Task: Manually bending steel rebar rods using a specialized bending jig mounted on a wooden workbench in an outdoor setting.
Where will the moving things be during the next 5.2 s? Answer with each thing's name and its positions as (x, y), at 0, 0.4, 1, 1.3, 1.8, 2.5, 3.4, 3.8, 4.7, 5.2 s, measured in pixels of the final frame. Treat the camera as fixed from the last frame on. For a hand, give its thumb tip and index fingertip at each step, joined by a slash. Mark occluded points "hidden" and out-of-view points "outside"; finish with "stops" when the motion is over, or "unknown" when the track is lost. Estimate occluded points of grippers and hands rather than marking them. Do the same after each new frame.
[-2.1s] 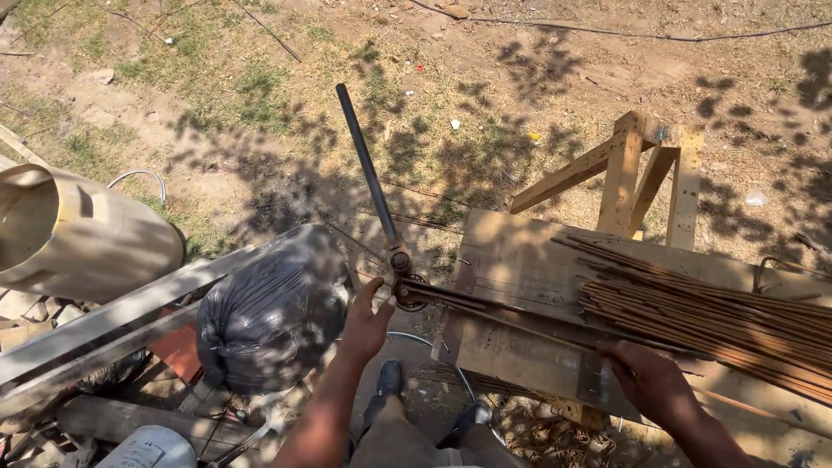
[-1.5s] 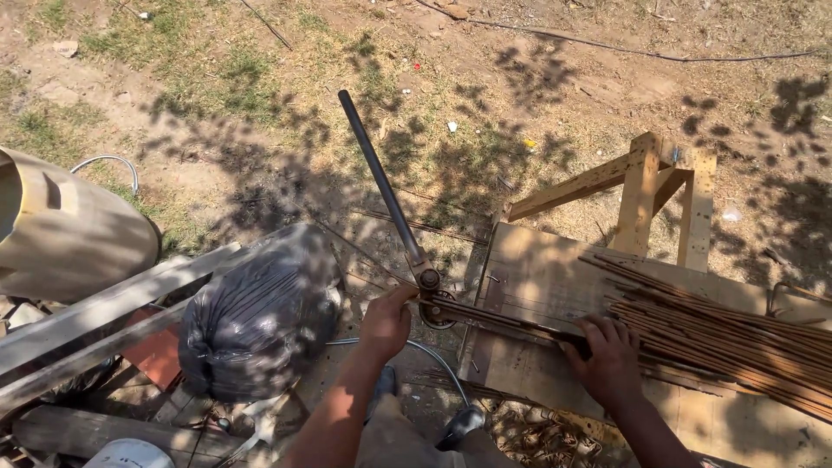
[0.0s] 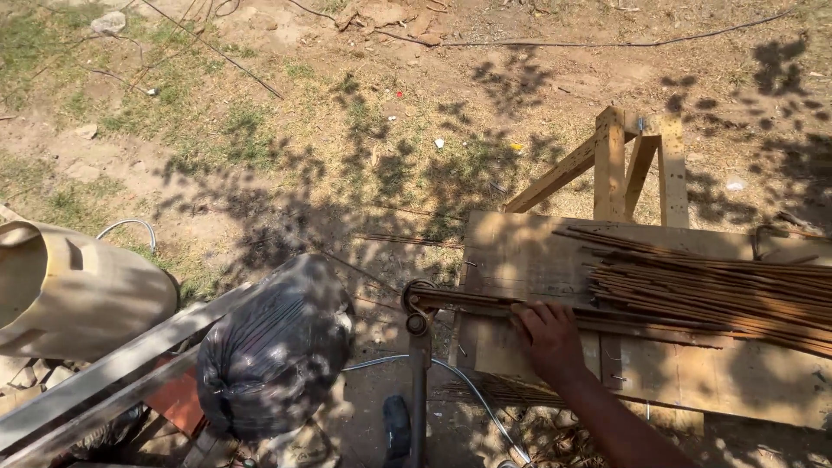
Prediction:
dark steel bender lever handle: hidden (308, 410) (309, 206) (475, 176) (475, 176) (475, 176) (475, 176) (475, 164) (302, 395) (267, 415)
thin rusty rebar rod: (559, 320) (574, 337) (337, 317) (359, 300) (341, 291) (373, 290) (361, 295) (370, 294) (414, 325) (414, 316)
right hand: (510, 320)/(511, 304) (534, 327)/(533, 323) (441, 353)/(440, 345) (523, 301)/(496, 305) (565, 311)/(537, 311) (611, 307)/(586, 306) (502, 313)/(519, 306) (504, 306)/(517, 301) (503, 304)/(525, 302) (509, 305)/(523, 290)

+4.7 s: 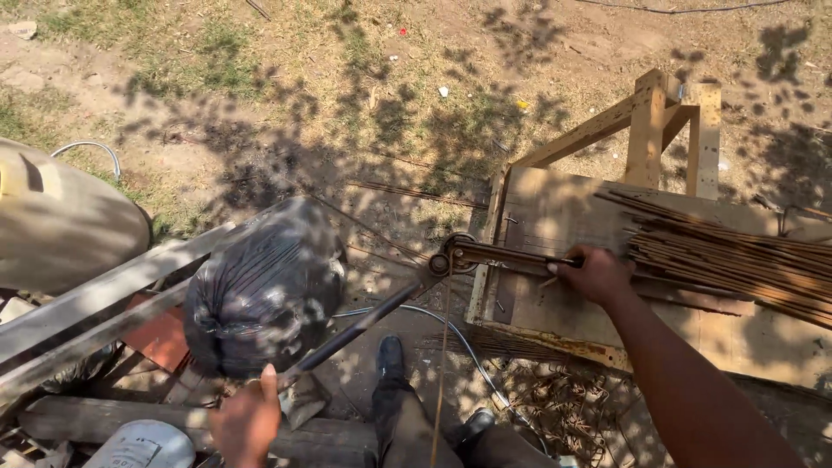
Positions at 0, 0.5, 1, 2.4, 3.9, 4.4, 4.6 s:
dark steel bender lever handle: (335, 343) (311, 362) (290, 222) (334, 154) (291, 253) (317, 343) (319, 354)
thin rusty rebar rod: (449, 279) (450, 271) (427, 262) (420, 247) (436, 262) (450, 270) (446, 273)
left hand: (269, 370)/(272, 401) (446, 343)/(400, 292) (384, 276)/(409, 227) (415, 250)/(434, 210) (276, 245)/(250, 258) (285, 369)/(266, 375) (287, 383)/(264, 380)
right hand: (549, 264)/(566, 264) (553, 266)/(566, 252) (477, 325)/(482, 333) (486, 321)/(457, 335) stops

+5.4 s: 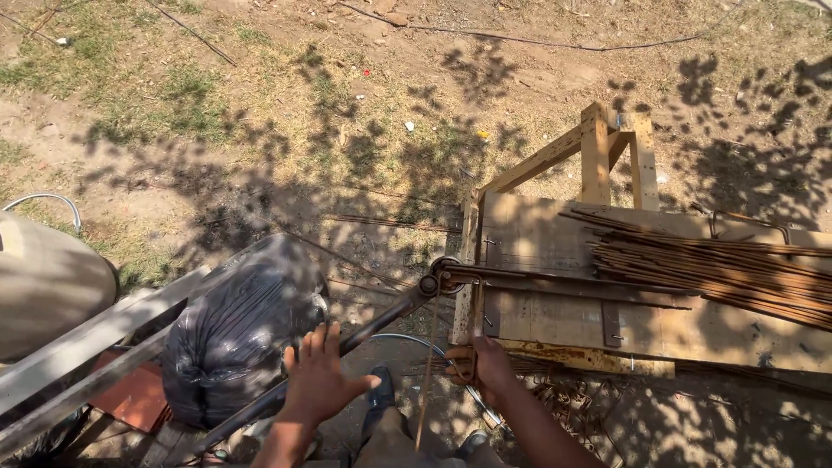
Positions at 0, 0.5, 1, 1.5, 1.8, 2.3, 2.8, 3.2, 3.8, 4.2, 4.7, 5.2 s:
dark steel bender lever handle: (302, 376) (278, 285) (318, 193) (311, 195) (308, 192) (307, 193) (301, 207) (282, 272) (324, 381) (321, 368) (296, 241) (359, 172)
thin rusty rebar rod: (438, 283) (431, 286) (483, 294) (515, 281) (530, 280) (529, 280) (529, 282) (520, 287) (521, 281) (521, 278) (522, 300) (521, 307)
left hand: (381, 380)/(340, 326) (378, 341)/(392, 272) (402, 271)/(396, 244) (424, 274)/(408, 273) (424, 274)/(411, 271) (424, 274)/(414, 270) (351, 191)/(328, 198) (261, 241)/(239, 248) (285, 418)/(277, 447) (281, 403)/(257, 398) (413, 295)/(423, 288) (484, 295)/(485, 293)
right hand: (473, 334)/(458, 342) (459, 305)/(456, 311) (500, 298)/(490, 302) (531, 295)/(518, 301) (537, 292)/(526, 290) (540, 292)/(529, 286) (538, 294)/(528, 293) (538, 299)/(527, 313) (535, 290)/(527, 308) (535, 292)/(525, 299) (552, 350)/(540, 348) (487, 378)/(543, 360)

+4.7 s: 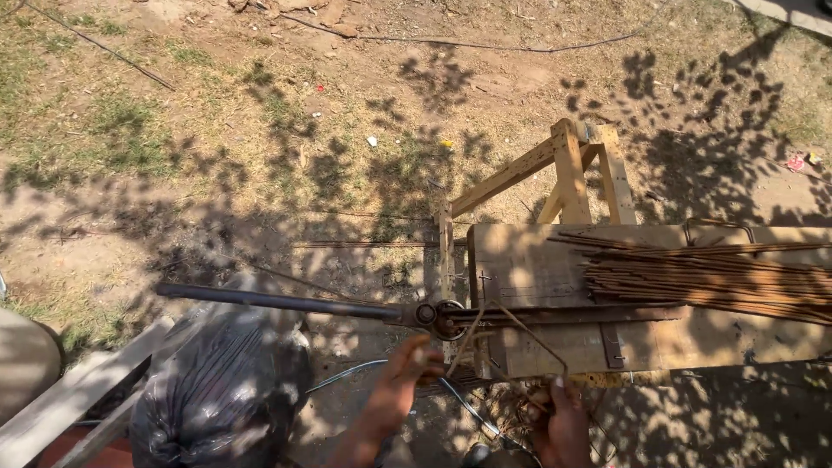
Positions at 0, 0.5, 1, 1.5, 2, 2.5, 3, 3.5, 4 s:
dark steel bender lever handle: (277, 300) (338, 218) (340, 199) stops
thin rusty rebar rod: (520, 331) (524, 345) (512, 349) (466, 348) (454, 347) (455, 340) stops
left hand: (417, 355)/(425, 342) (491, 345)/(489, 339) (409, 312)/(407, 313) (434, 322)/(415, 334) (428, 318)/(402, 325) (430, 316)/(411, 331) (421, 320)/(395, 327) (424, 321)/(398, 327) (422, 322)/(404, 326)
right hand: (557, 381)/(545, 379) (497, 420)/(548, 390) (474, 399)/(530, 393) (443, 384)/(491, 379) (437, 379)/(480, 373) (439, 375)/(480, 366) (443, 363)/(479, 360) stops

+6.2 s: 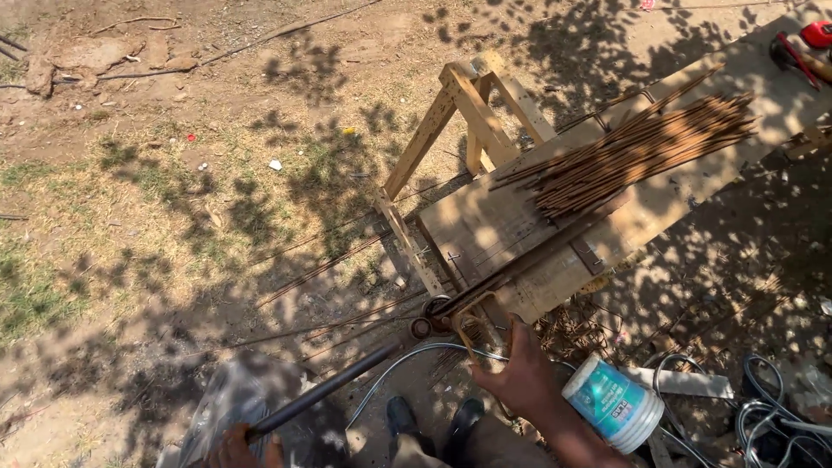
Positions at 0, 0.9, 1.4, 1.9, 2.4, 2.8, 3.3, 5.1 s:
dark steel bender lever handle: (306, 400) (315, 312) (312, 261) (336, 212) (336, 212) (336, 212) (336, 212) hidden
thin rusty rebar rod: hidden hidden (654, 166) (625, 188) (549, 239) (541, 243) (545, 243) hidden
left hand: (274, 438)/(253, 427) (427, 335)/(385, 328) (439, 319)/(401, 309) (443, 353)/(414, 346) (437, 333)/(423, 313) (424, 322)/(411, 314) (408, 319)/(421, 328) unknown
right hand: (471, 371)/(517, 320) (676, 216)/(680, 197) (640, 181)/(624, 172) (621, 195)/(609, 192) (526, 259)/(521, 257) (502, 274)/(492, 255) (467, 293)/(462, 280) (468, 293)/(466, 283)

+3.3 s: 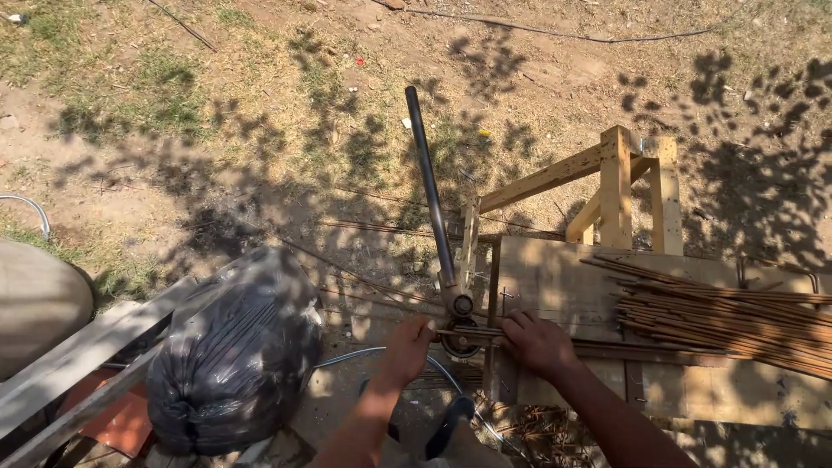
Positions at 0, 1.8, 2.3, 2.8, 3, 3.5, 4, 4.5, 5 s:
dark steel bender lever handle: (430, 186) hidden hidden (312, 398) (312, 327) (507, 196) stops
thin rusty rebar rod: (605, 348) hidden hidden hidden (598, 343) (596, 360) (587, 356) (416, 374) (391, 342)

